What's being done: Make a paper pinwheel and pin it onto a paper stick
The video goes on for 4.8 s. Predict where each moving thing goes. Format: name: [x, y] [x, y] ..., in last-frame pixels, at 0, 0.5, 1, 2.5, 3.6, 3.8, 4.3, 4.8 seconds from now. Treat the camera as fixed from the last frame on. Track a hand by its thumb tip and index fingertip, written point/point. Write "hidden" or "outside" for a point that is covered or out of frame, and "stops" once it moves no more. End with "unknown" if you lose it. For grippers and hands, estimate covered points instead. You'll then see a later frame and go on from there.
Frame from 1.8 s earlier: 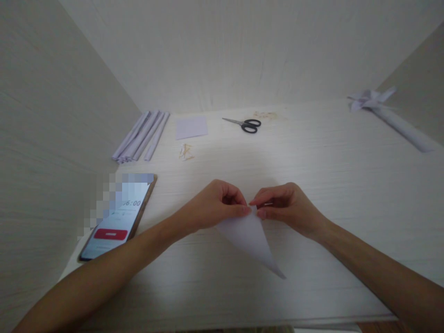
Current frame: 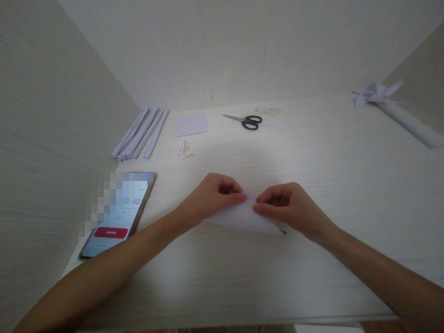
pale lavender creased paper square: [246, 216] [246, 218] [246, 219] [259, 223] [261, 200] [259, 201] [260, 202] [260, 181]
left hand: [251, 197]/[244, 200] [251, 199]/[244, 201] [251, 200]/[244, 201] [245, 213]/[234, 217] [252, 233]/[267, 211] [252, 235]/[269, 212] [248, 238]/[258, 205] [240, 179]/[239, 167]
right hand: [251, 211]/[258, 210] [250, 209]/[256, 211] [252, 208]/[256, 211] [258, 200]/[276, 209] [269, 185]/[272, 194] [269, 185]/[272, 195] [268, 185]/[274, 196] [276, 170]/[284, 185]

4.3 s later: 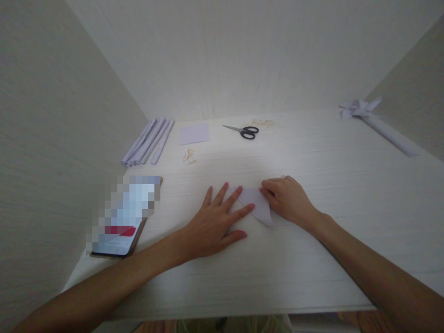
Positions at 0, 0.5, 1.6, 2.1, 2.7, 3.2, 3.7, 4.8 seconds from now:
pale lavender creased paper square: [257, 203] [256, 184] [261, 194] [272, 184] [263, 199] [278, 187] [266, 196] [209, 199]
left hand: [245, 235]/[255, 206] [238, 182]/[238, 171] [257, 181]/[250, 194] [250, 181]/[242, 193] [259, 188]/[250, 194] [253, 183]/[242, 195] [255, 191]/[253, 193] [203, 183]/[196, 191]
right hand: [264, 189]/[269, 198] [269, 175]/[277, 188] [264, 183]/[262, 187] [281, 168]/[285, 173] [265, 185]/[271, 197] [285, 168]/[292, 174] [271, 180]/[275, 190] [278, 192]/[289, 204]

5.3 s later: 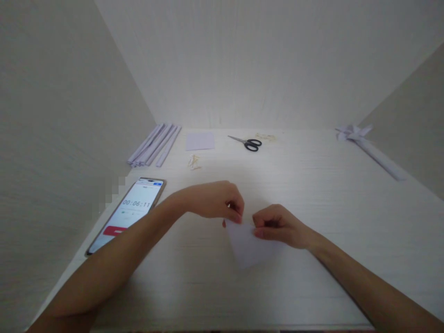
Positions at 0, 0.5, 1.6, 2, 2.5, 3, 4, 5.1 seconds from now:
pale lavender creased paper square: [250, 246] [261, 194] [246, 193] [235, 187] [230, 158] [239, 159] [240, 162] [242, 162]
black-handled scissors: [246, 142] [246, 142] [244, 142] [271, 143] [284, 199] [272, 219] stops
left hand: [243, 223]/[235, 229] [252, 174]/[255, 187] [245, 200]/[245, 197] [237, 189]/[239, 185] [243, 167]/[245, 172] [247, 175]/[253, 173] [249, 183]/[254, 180] [252, 181]/[258, 180]
right hand: [252, 234]/[271, 237] [270, 192]/[272, 204] [250, 143]/[251, 145] [267, 148]/[264, 157] [280, 211]/[274, 223] [265, 229]/[275, 241] [265, 238]/[278, 250] [268, 237]/[279, 253]

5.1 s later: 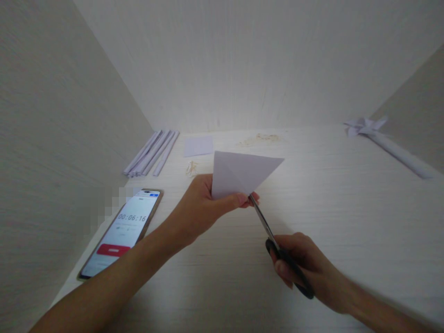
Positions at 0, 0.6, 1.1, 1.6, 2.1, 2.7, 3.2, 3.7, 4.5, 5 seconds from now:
pale lavender creased paper square: [237, 174] [238, 173] [238, 173] [239, 172] [234, 169] [235, 179] [251, 206] [249, 203] [246, 199] [235, 192]
black-handled scissors: [276, 246] [277, 248] [277, 248] [277, 248] [284, 230] [285, 207] [266, 142] [248, 141] [247, 140] [243, 139]
left hand: [250, 195]/[257, 194] [250, 195]/[256, 194] [250, 196]/[256, 195] [251, 195]/[258, 194] [247, 188]/[247, 189] [250, 194]/[245, 199] [257, 225]/[249, 230] [254, 221]/[249, 226] [255, 215]/[250, 218] [246, 203]/[242, 210]
right hand: [272, 263]/[287, 278] [273, 265]/[285, 281] [272, 265]/[286, 281] [275, 267]/[285, 282] [283, 243]/[282, 258] [278, 214]/[283, 232] [271, 148]/[273, 146] [252, 143]/[255, 140] [250, 139]/[251, 136] [253, 138]/[252, 138]

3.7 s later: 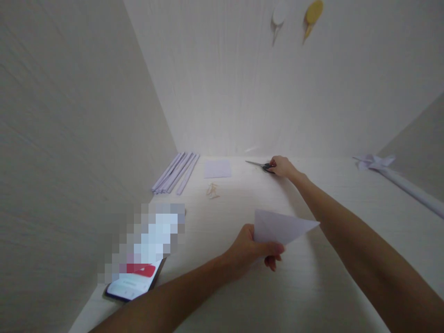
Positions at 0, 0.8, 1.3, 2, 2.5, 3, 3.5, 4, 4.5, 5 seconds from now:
pale lavender creased paper square: [277, 229] [273, 225] [263, 216] [273, 224] [274, 221] [276, 220] [277, 225] [278, 228] [282, 229] [274, 219]
left hand: [285, 248]/[278, 253] [284, 242]/[278, 245] [275, 229]/[269, 235] [280, 238]/[275, 248] [280, 233]/[276, 239] [264, 210]/[280, 240] [272, 218]/[281, 233] [258, 209]/[265, 220] [279, 234]/[271, 217] [266, 214]/[262, 206]
right hand: [268, 169]/[269, 166] [265, 166]/[266, 162] [272, 166]/[270, 165] [289, 220]/[294, 229] [313, 207]/[304, 236] [293, 217]/[296, 235] [302, 217]/[297, 224] [290, 231]/[285, 222] [291, 224]/[284, 220] [287, 226]/[283, 230]

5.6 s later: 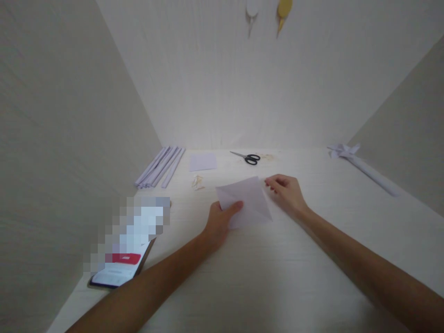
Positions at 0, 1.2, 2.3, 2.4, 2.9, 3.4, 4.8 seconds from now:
pale lavender creased paper square: [244, 202] [241, 201] [253, 172] [249, 168] [245, 163] [250, 167] [254, 169]
black-handled scissors: [247, 157] [272, 170] [291, 213] [287, 214] [274, 229] stops
left hand: [244, 202]/[242, 199] [241, 200]/[239, 198] [245, 180]/[242, 185] [242, 177]/[239, 179] [239, 172]/[237, 166] [243, 175]/[241, 171] [245, 178]/[243, 174]
right hand: [265, 179]/[263, 185] [263, 180]/[263, 183] [275, 216]/[274, 231] [279, 218]/[276, 238] [266, 236]/[275, 251] stops

